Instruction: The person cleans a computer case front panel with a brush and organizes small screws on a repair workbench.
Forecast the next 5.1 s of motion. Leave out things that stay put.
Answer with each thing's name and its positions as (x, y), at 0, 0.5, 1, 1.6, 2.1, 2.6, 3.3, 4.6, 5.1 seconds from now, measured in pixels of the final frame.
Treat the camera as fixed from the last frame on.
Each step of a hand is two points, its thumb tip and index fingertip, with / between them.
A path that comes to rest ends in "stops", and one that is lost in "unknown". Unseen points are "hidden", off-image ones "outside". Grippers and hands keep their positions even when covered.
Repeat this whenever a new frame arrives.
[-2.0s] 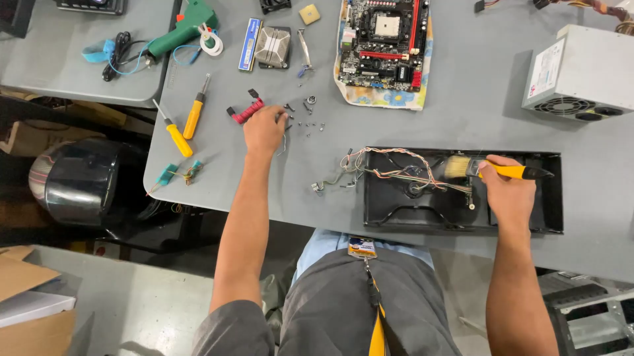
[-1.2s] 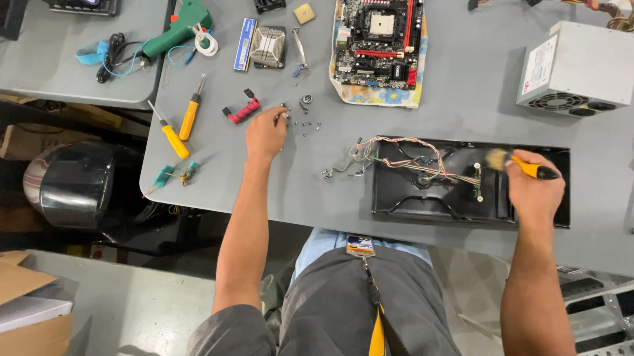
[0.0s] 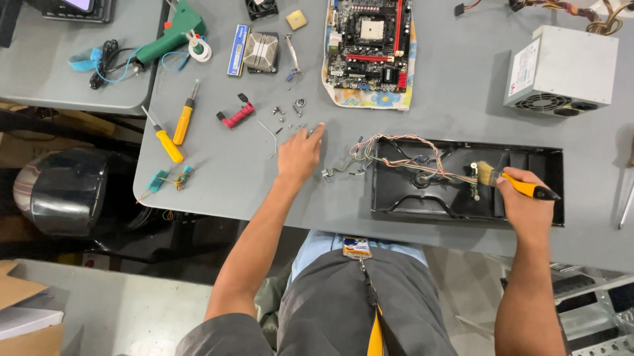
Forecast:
yellow-handled paint brush: (515, 183) (530, 178) (530, 180) (536, 159) (528, 167) (505, 177) (441, 202) (411, 176) (408, 176)
thin white wire: (272, 135) (272, 135) (272, 135) (272, 135) (272, 135) (272, 134) (271, 133) (302, 159) (302, 159)
pinch of small silver screws: hidden hidden hidden hidden hidden (294, 117) hidden (281, 170) (281, 170)
left hand: (315, 143)/(321, 127) (274, 121)/(277, 115) (263, 108)/(272, 108) (264, 107)/(272, 107) (280, 108)/(281, 110) (291, 115)/(295, 119) (283, 162)/(291, 155) (339, 179)/(339, 169) (384, 211)/(368, 181)
right hand: (501, 179)/(505, 172) (520, 171)/(527, 167) (515, 175)/(518, 168) (531, 153)/(534, 147) (515, 161)/(519, 153) (486, 170)/(487, 158) (427, 202)/(424, 190) (399, 182)/(400, 182) (397, 182)/(392, 180)

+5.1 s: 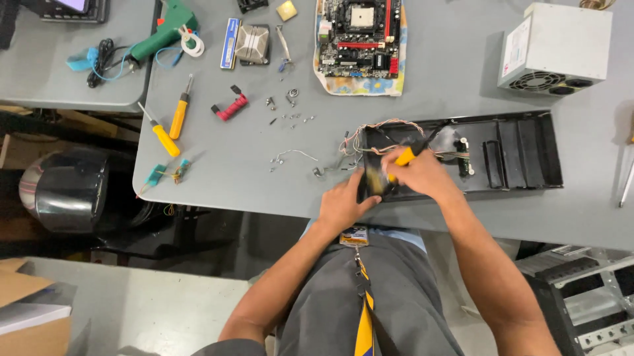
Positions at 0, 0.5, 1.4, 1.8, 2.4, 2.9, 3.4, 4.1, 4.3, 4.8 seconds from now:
yellow-handled paint brush: (399, 162) (424, 151) (507, 169) (507, 175) (502, 176) (490, 173) (436, 191) (476, 182) (469, 191) (463, 186)
black computer front panel with wires: (461, 155) (462, 159) (462, 156) (459, 164) (445, 174) stops
left hand: (378, 199)/(362, 170) (379, 196)/(366, 167) (376, 192)/(370, 169) (420, 207)/(425, 191) (403, 211)/(401, 206) stops
right hand: (389, 169)/(384, 167) (413, 156)/(414, 149) (486, 168)/(487, 159) (489, 172)/(490, 168) (479, 172)/(475, 169) (472, 172)/(469, 167) (432, 184)/(435, 180) (472, 185)/(469, 177) (453, 190)/(444, 179) (450, 190)/(443, 177)

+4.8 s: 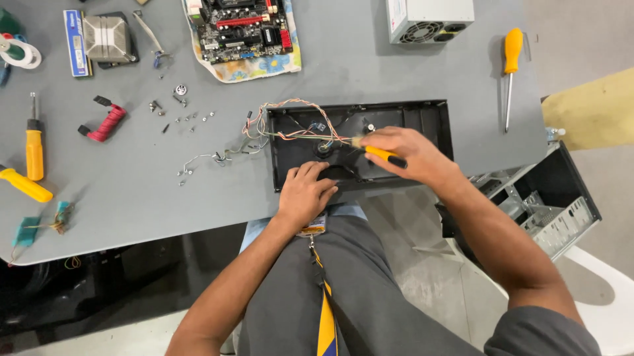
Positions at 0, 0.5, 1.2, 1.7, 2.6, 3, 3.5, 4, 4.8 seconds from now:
yellow-handled paint brush: (377, 152) (380, 155) (385, 145) (404, 138) (418, 138) (411, 143) (411, 138) (434, 120) (439, 109)
right hand: (367, 159)/(358, 147) (368, 157)/(358, 146) (378, 151)/(372, 140) (386, 145)/(382, 131) (395, 136)/(394, 133) (380, 148)/(385, 133) (391, 136)/(393, 123) (418, 117)/(428, 105) (437, 112)/(434, 102)

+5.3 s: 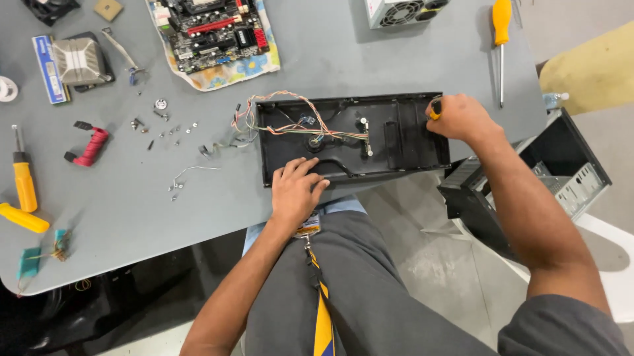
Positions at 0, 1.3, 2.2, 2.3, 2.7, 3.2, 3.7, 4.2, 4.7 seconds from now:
yellow-handled paint brush: (435, 110) (475, 143) (388, 189) (382, 187) (385, 175) (370, 153) (378, 161) (369, 149) (342, 141)
black computer front panel with wires: (352, 137) (379, 148) (350, 118) (347, 116) (347, 101) (333, 80) (329, 76) stops
left hand: (326, 181)/(321, 181) (345, 199)/(342, 188) (333, 163)/(308, 136) (331, 158)/(306, 128) (332, 147)/(327, 119) (331, 198)/(316, 201) (318, 146)/(320, 125) (320, 181)/(311, 149) (316, 175)/(307, 146)
right hand: (427, 124)/(435, 118) (460, 135)/(462, 137) (374, 178)/(375, 188) (369, 176)/(368, 187) (372, 164)/(368, 171) (360, 141)/(351, 150) (359, 167)/(358, 152) (350, 150)/(355, 145) (328, 147)/(335, 151)

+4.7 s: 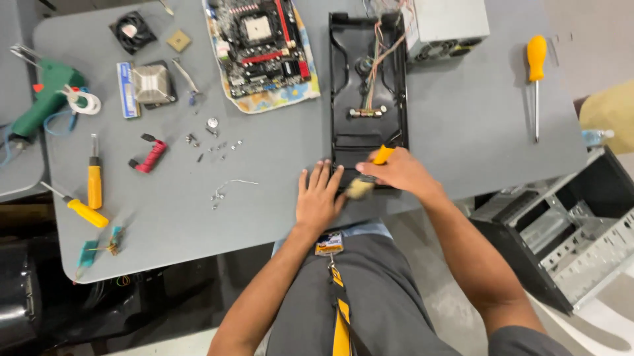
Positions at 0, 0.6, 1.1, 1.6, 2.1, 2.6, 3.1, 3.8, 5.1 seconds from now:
yellow-handled paint brush: (376, 164) (372, 166) (394, 157) (403, 160) (389, 164) (378, 152) (371, 138) (370, 144) (354, 152)
right hand: (362, 169)/(368, 173) (352, 174)/(362, 177) (378, 162)/(387, 164) (390, 166)/(401, 171) (371, 164)/(372, 158) (360, 149)/(360, 146) (356, 136)/(356, 141) (354, 141)/(351, 141) (342, 149)/(347, 158)

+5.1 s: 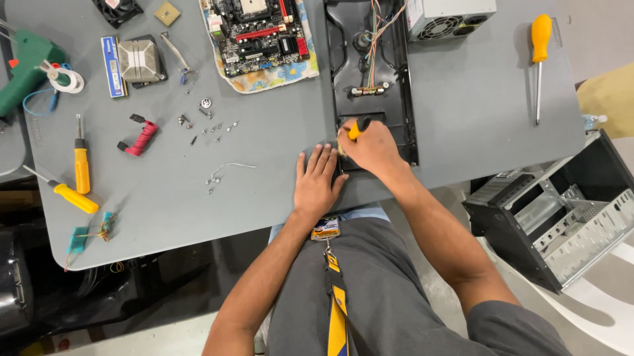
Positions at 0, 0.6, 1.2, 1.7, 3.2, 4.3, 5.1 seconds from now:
yellow-handled paint brush: (354, 133) (354, 144) (354, 148) (366, 120) (351, 148) (446, 113) (429, 124)
left hand: (348, 175)/(335, 151) (350, 177)/(337, 154) (347, 174)/(336, 152) (348, 175)/(336, 152) (348, 174)/(337, 153) (349, 173)/(346, 162) (351, 172)/(343, 167)
right hand: (342, 129)/(347, 139) (345, 144)/(351, 145) (343, 147)/(348, 150) (351, 119)/(354, 120) (340, 149)/(347, 155) (427, 113)/(432, 107) (417, 127)/(425, 123)

